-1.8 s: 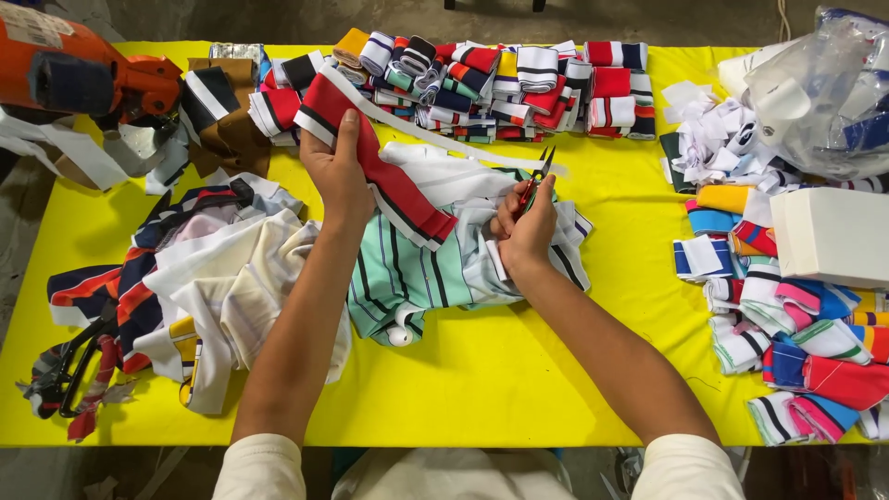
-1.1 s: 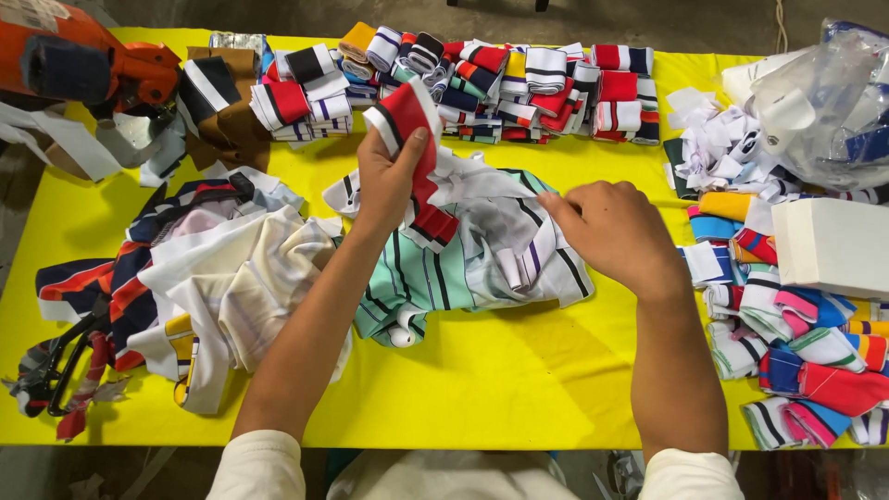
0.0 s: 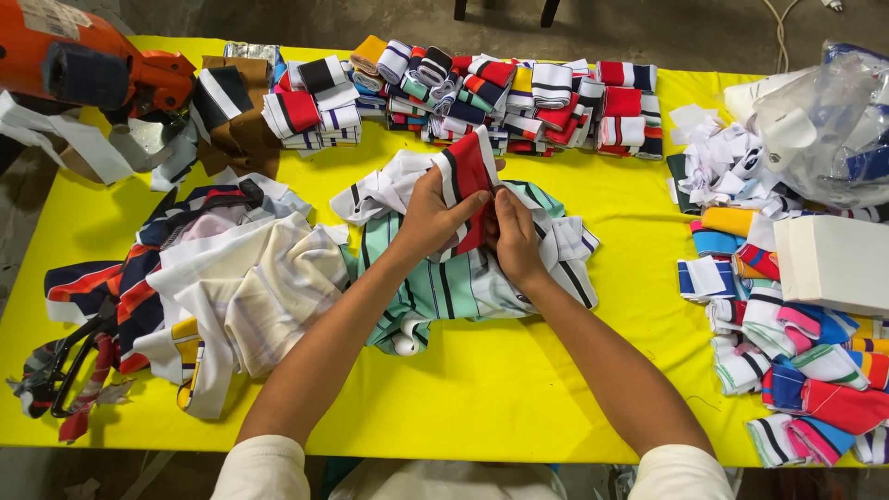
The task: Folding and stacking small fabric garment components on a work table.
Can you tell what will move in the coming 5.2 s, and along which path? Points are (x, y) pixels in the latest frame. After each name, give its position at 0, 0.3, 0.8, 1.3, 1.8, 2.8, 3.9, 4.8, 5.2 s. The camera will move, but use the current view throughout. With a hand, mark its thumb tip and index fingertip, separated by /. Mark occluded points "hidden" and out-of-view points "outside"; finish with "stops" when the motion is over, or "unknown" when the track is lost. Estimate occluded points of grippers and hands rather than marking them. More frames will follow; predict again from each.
red, white and black striped fabric band: (468, 183) (465, 184) (466, 185) (467, 184) (465, 185) (442, 166) (458, 172) (455, 169) (452, 168)
left hand: (487, 190)/(481, 169) (472, 178)/(471, 165) (476, 182)/(472, 168) (480, 184)/(475, 166) (479, 184)/(474, 167) (455, 161)/(435, 130) (485, 191)/(463, 138) (468, 186)/(448, 137) (465, 182)/(444, 131)
right hand: (503, 176)/(482, 218) (500, 187)/(485, 225) (499, 188)/(485, 222) (504, 184)/(485, 215) (497, 188)/(484, 224) (488, 186)/(486, 230) (500, 193)/(480, 225) (494, 198)/(468, 223) (489, 191)/(479, 227)

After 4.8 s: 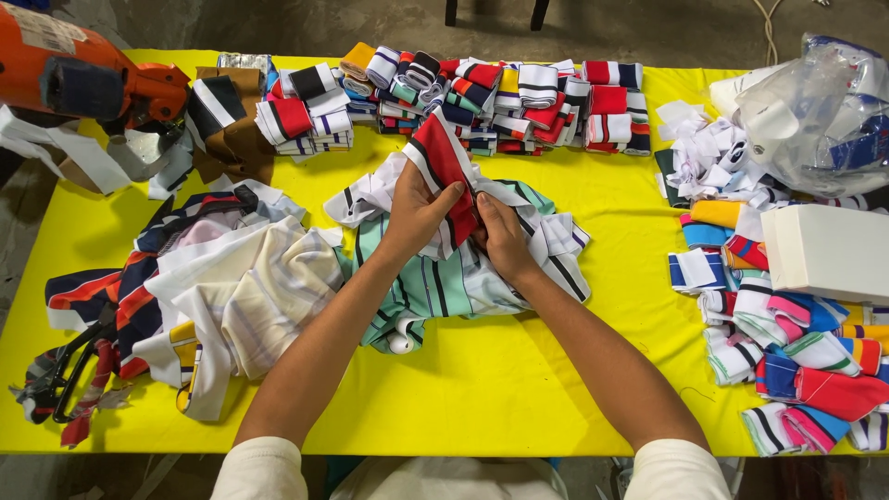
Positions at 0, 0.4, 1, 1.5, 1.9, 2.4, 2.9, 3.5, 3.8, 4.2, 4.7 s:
left hand: (457, 186)/(437, 138) (454, 182)/(432, 133) (467, 193)/(451, 143) (458, 187)/(440, 141) (465, 195)/(451, 144) (470, 189)/(455, 139) (468, 182)/(447, 134) (453, 162)/(435, 131) (454, 165)/(436, 132) (467, 185)/(456, 138) (461, 181)/(452, 136)
right hand: (482, 197)/(457, 221) (476, 190)/(468, 225) (488, 196)/(459, 204) (487, 200)/(459, 207) (488, 198)/(460, 205) (488, 197)/(459, 202) (488, 200)/(458, 198) (477, 191)/(464, 226) stops

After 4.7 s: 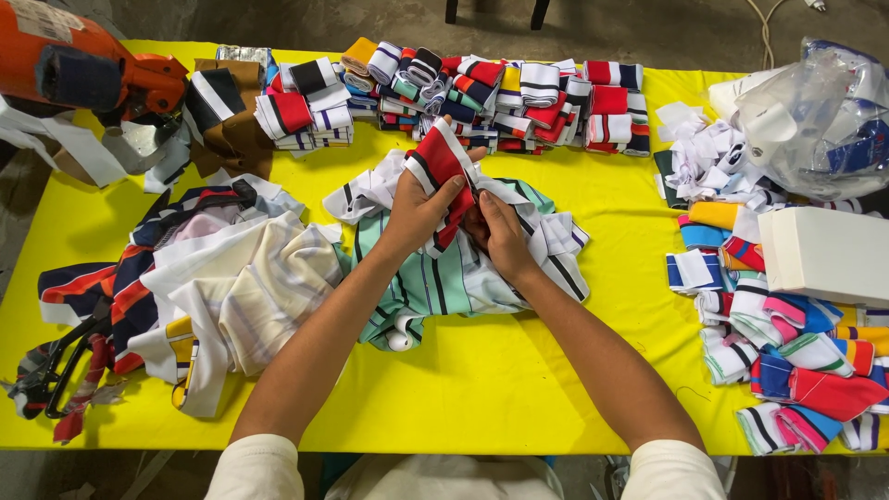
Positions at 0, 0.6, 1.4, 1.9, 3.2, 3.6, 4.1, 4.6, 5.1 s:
red, white and black striped fabric band: (443, 171) (443, 170) (451, 178) (446, 175) (455, 181) stops
left hand: (463, 180)/(454, 134) (464, 182)/(455, 127) (476, 197)/(467, 141) (475, 191)/(463, 137) (476, 204)/(468, 160) (483, 202)/(478, 152) (486, 203)/(478, 159) (474, 212)/(469, 172) (476, 215)/(474, 177)
right hand: (485, 196)/(462, 220) (478, 192)/(465, 223) (486, 191)/(459, 205) (490, 192)/(472, 218) (486, 191)/(463, 200) (486, 192)/(466, 197) (488, 191)/(466, 210) (484, 192)/(469, 216) (487, 187)/(479, 221)

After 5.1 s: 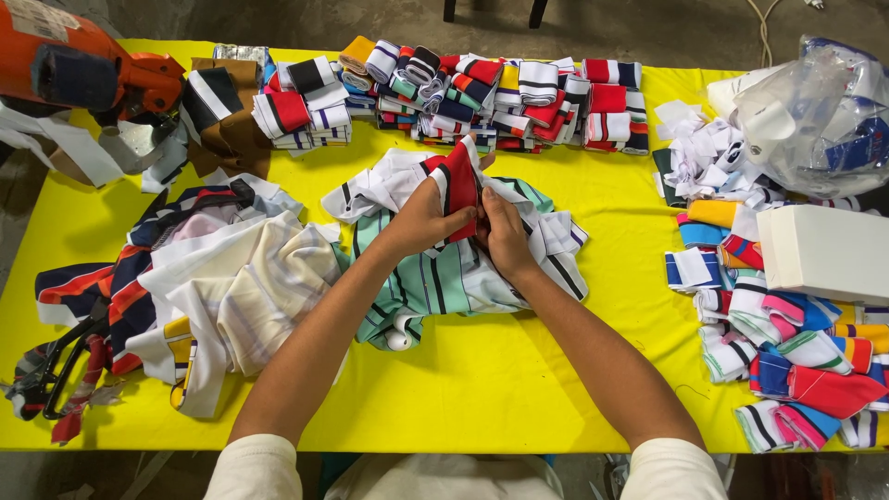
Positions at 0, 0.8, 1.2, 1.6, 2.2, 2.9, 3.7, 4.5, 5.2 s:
red, white and black striped fabric band: (457, 185) (460, 188) (459, 188) (461, 191) (448, 188) (445, 201) (429, 198) (435, 178) (448, 174)
small dark thread snips: (481, 199) (483, 199) (483, 197) (485, 197) (535, 184) (528, 168) (561, 165) (675, 108) (536, 152)
thin white fabric trimming: hidden hidden hidden hidden (503, 160) (509, 161) (519, 158) (601, 92) hidden
left hand: (475, 213)/(473, 175) (484, 223)/(488, 172) (472, 226)/(474, 181) (489, 229)/(494, 168) (463, 213)/(465, 170) (443, 181)/(449, 182) (423, 178)/(434, 168) (435, 191)/(410, 149) (455, 219)/(416, 143)
right hand: (486, 184)/(479, 219) (487, 185)/(461, 208) (489, 184)/(474, 219) (491, 183)/(479, 221) (525, 175)/(521, 183) (492, 173)/(498, 173) (537, 174)/(554, 173) (658, 98)/(645, 112) (509, 161)/(510, 153)

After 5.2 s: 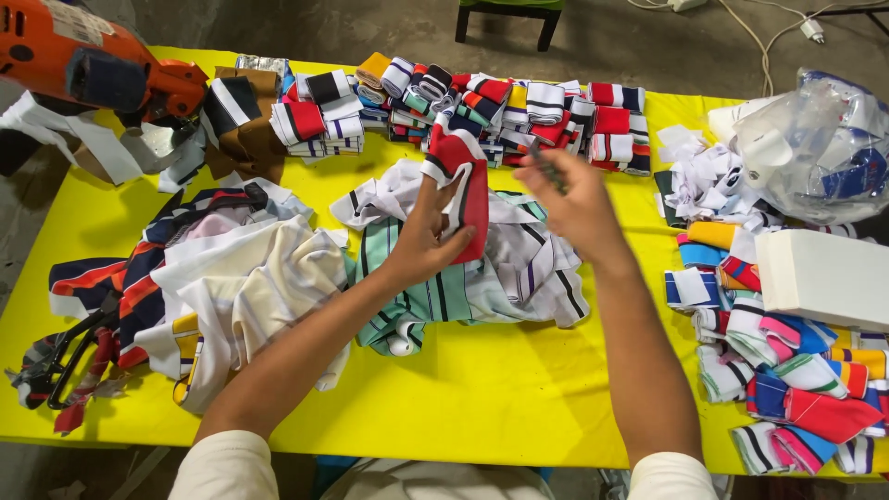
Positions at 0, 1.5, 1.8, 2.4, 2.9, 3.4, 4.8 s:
red, white and black striped fabric band: (461, 187) (459, 220) (453, 221) (449, 226) (444, 221) (440, 210) (431, 189)
small dark thread snips: (547, 169) (486, 195) (484, 203) (478, 208) (480, 207) (486, 195) (463, 224)
left hand: (466, 231)/(432, 156) (449, 205)/(460, 201) (433, 187)/(446, 190) (454, 196)/(455, 194) (453, 198)/(448, 189) (460, 206)/(448, 188) (443, 190)/(420, 152)
right hand: (522, 177)/(522, 169) (470, 206)/(475, 183) (464, 209)/(470, 190) (463, 215)/(461, 208) (470, 210)/(468, 205) (477, 200)/(477, 197) (470, 201)/(455, 221)

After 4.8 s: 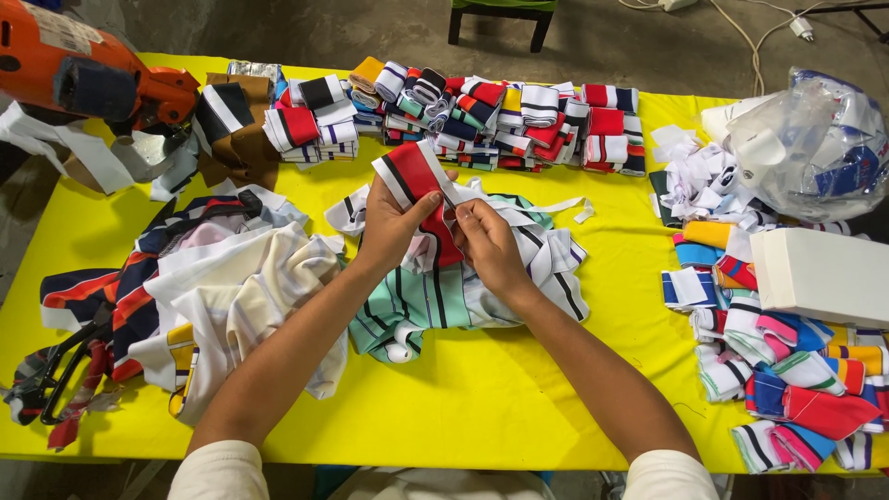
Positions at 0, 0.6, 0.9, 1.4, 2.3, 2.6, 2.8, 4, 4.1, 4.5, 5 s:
red, white and black striped fabric band: (424, 194) (435, 192) stops
small dark thread snips: (457, 229) (465, 231) (466, 231) (468, 231) (475, 232) (475, 232) (474, 223) (462, 224) stops
left hand: (436, 195)/(412, 158) (455, 213)/(428, 159) (453, 210)/(427, 158) (459, 213)/(431, 159) (462, 223)/(437, 163) (462, 222)/(439, 161) (462, 222)/(438, 162) (447, 203)/(446, 173) (450, 203)/(451, 175) (457, 207)/(458, 179) (450, 196)/(463, 181)

